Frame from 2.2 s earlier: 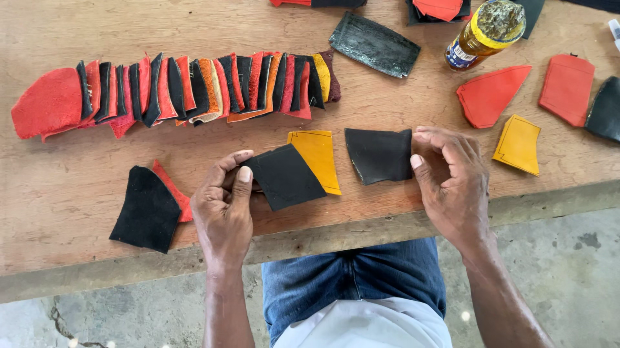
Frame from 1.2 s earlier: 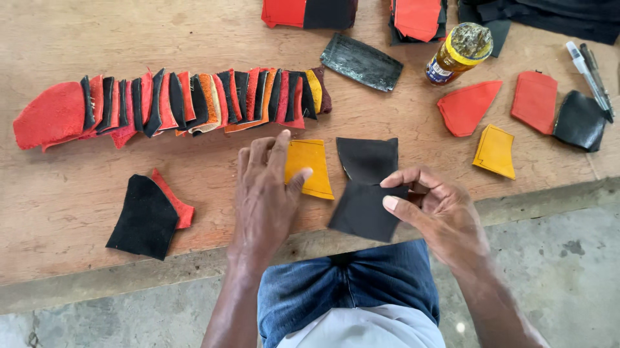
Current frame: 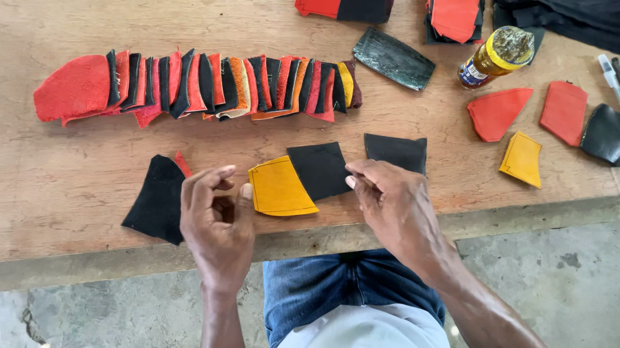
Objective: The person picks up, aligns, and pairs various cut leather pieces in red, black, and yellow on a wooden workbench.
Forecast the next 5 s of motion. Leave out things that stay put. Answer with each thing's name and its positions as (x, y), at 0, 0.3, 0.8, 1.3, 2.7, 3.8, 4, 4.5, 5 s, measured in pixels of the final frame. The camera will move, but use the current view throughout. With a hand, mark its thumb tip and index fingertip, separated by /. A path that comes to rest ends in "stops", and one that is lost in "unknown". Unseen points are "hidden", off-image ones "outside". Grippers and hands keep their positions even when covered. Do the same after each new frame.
black leather piece with one curved edge: (320, 170) (320, 172) (327, 165) (324, 168) (346, 171) stops
larger yellow leather piece: (280, 189) (280, 189) (283, 184) (276, 180) (294, 176) stops
left hand: (251, 187)/(234, 174) (297, 230)/(236, 157) (290, 216)/(246, 143) (278, 210)/(246, 143) (292, 207)/(257, 148) (293, 213)/(268, 161) (293, 201)/(272, 171) (462, 239)/(475, 191) (472, 242)/(458, 182)
right hand: (350, 181)/(350, 168) (418, 153)/(415, 145) (366, 220)/(353, 193) (359, 219)/(350, 190) (473, 197)/(477, 187) (458, 162)/(484, 122) (573, 172)/(584, 149) (580, 184)/(591, 177) (575, 185)/(574, 176)

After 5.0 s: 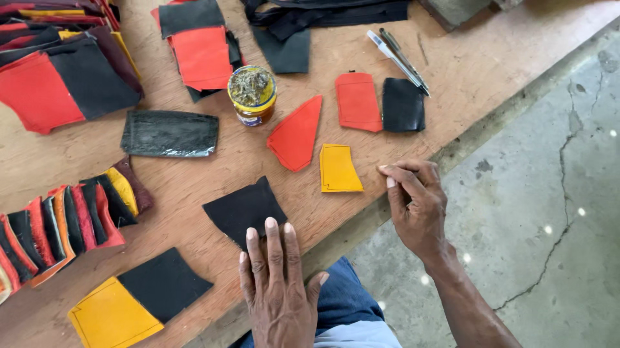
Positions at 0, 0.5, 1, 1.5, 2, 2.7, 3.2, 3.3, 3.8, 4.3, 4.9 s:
glossy black tapered leather piece: (246, 212) (246, 212) (246, 212) (251, 189) (387, 152) (384, 153) (370, 158) (368, 159) (368, 159) (355, 175) (326, 187)
smaller yellow leather piece: (339, 169) (339, 169) (339, 169) (339, 169) (336, 170) (275, 214) (261, 220) (261, 221) (257, 225) stops
left hand: (329, 273)/(286, 227) (332, 276)/(287, 227) (333, 276)/(290, 226) (316, 276)/(285, 241) (343, 189)/(317, 173) (262, 229)/(247, 218) (243, 235)/(228, 224) (242, 235)/(229, 225) (240, 239)/(229, 229) (194, 250)/(187, 242) (340, 271)/(329, 222)
right hand: (389, 177)/(384, 169) (388, 178)/(383, 167) (387, 177)/(383, 167) (268, 188)/(276, 171) (425, 147)/(410, 138) (457, 118)/(395, 135) (427, 122)/(375, 140) (427, 121)/(372, 142) (429, 119)/(372, 140) (371, 189)/(358, 152) (344, 169)/(331, 160)

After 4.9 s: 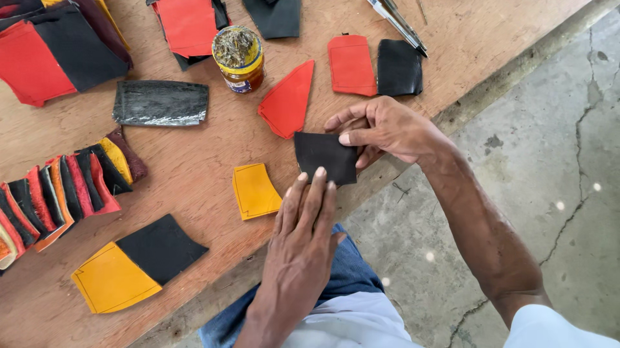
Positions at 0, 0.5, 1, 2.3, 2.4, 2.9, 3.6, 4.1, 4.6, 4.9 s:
black leather piece with one curved edge: (162, 248) (162, 248) (162, 248) (162, 248) (162, 248) (162, 248) (152, 290) (177, 284) (170, 289) (169, 290)
larger yellow leather piece: (113, 280) (113, 280) (113, 280) (113, 280) (113, 280) (113, 280) (104, 314) (120, 327) (128, 322) (131, 320)
glossy black tapered leather piece: (325, 158) (322, 159) (323, 159) (292, 177) (302, 183) stops
left hand: (339, 237)/(326, 187) (335, 233)/(329, 184) (314, 224)/(302, 187) (261, 230)/(204, 162) (261, 232)/(200, 162) (92, 272)/(68, 245) (126, 290)/(103, 274) (119, 304)/(120, 273) (129, 296)/(122, 274) (134, 294)/(125, 274)
right hand: (341, 135)/(329, 128) (341, 134)/(328, 130) (338, 137)/(328, 131) (298, 157)/(295, 137) (313, 145)/(309, 132) (324, 147)/(325, 136) (156, 287)/(153, 254) (177, 270)/(171, 249) (163, 275)/(163, 252) (162, 276)/(162, 253)

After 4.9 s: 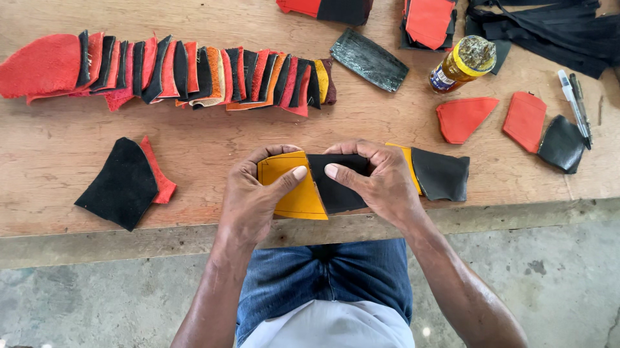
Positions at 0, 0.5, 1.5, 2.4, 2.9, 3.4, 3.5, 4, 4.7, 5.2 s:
black leather piece with one curved edge: (339, 183) (339, 184) (337, 188) (343, 193) (346, 201) (319, 135) (328, 138) (325, 171) (322, 170) (318, 168)
larger yellow leather piece: (293, 188) (293, 188) (291, 192) (304, 202) (308, 212) (342, 187) (351, 192) (379, 193) (376, 189) (370, 187)
left hand: (302, 170)/(297, 153) (305, 174)/(298, 156) (303, 174)/(298, 156) (314, 187)/(305, 145) (319, 194)/(320, 157) (317, 174)/(310, 148) (330, 177)/(319, 154) (354, 184)/(353, 160) (347, 177)/(340, 155) (343, 171)/(335, 152)
right hand: (328, 171)/(329, 155) (327, 173)/(328, 157) (324, 180)/(323, 165) (329, 183)/(328, 169) (324, 187)/(320, 175) (372, 171)/(388, 115) (354, 187)/(354, 152) (361, 179)/(359, 167) (363, 165)/(358, 161) (360, 164)/(356, 158)

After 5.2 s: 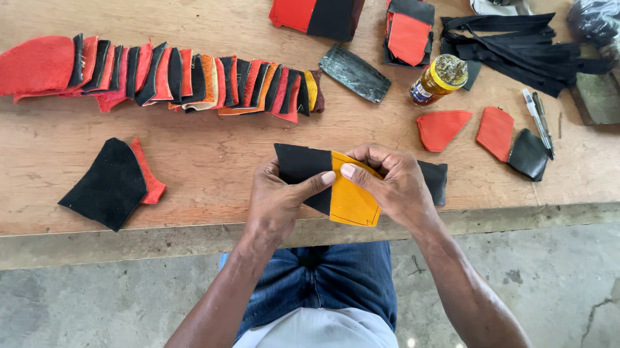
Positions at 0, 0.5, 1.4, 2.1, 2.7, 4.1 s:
right hand: (345, 170)/(341, 165) (343, 171)/(341, 164) (345, 163)/(345, 163) (352, 177)/(351, 181) (349, 174)/(345, 181) (345, 171)/(350, 174)

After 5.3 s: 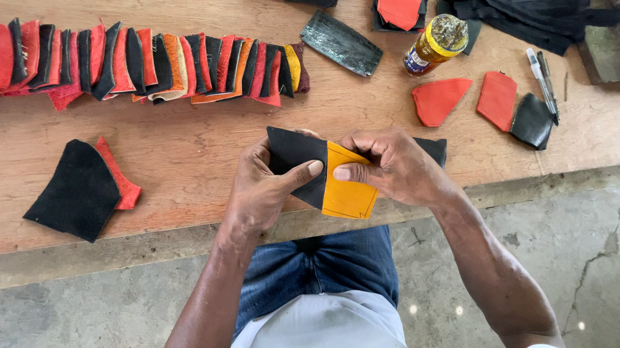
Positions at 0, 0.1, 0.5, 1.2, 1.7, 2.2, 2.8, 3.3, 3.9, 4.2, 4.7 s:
black leather piece with one curved edge: (298, 162) (299, 162) (298, 160) (296, 155) (296, 155) (304, 162) (303, 163) (315, 164) (319, 171) (316, 171) (313, 166)
larger yellow leather piece: (350, 184) (350, 182) (350, 180) (346, 175) (343, 171) (359, 179) (357, 179) (367, 179) (367, 183) (366, 186) (364, 179)
left hand: (319, 165)/(313, 140) (320, 164)/(312, 140) (319, 167)/(314, 141) (319, 156)/(311, 138) (323, 167)/(319, 140) (323, 166)/(322, 148) (322, 163)/(323, 148) (331, 157)/(333, 151) (335, 165)/(337, 151) (332, 159)/(332, 144) (333, 155)/(332, 146)
right hand: (336, 176)/(336, 164) (335, 175)/(335, 163) (333, 176)/(335, 158) (331, 175)/(332, 167) (335, 169)/(337, 161) (340, 167)/(344, 156) (339, 158)/(335, 154) (351, 150)/(348, 150) (351, 151)/(348, 155) (353, 149)/(344, 155) (350, 147)/(349, 144)

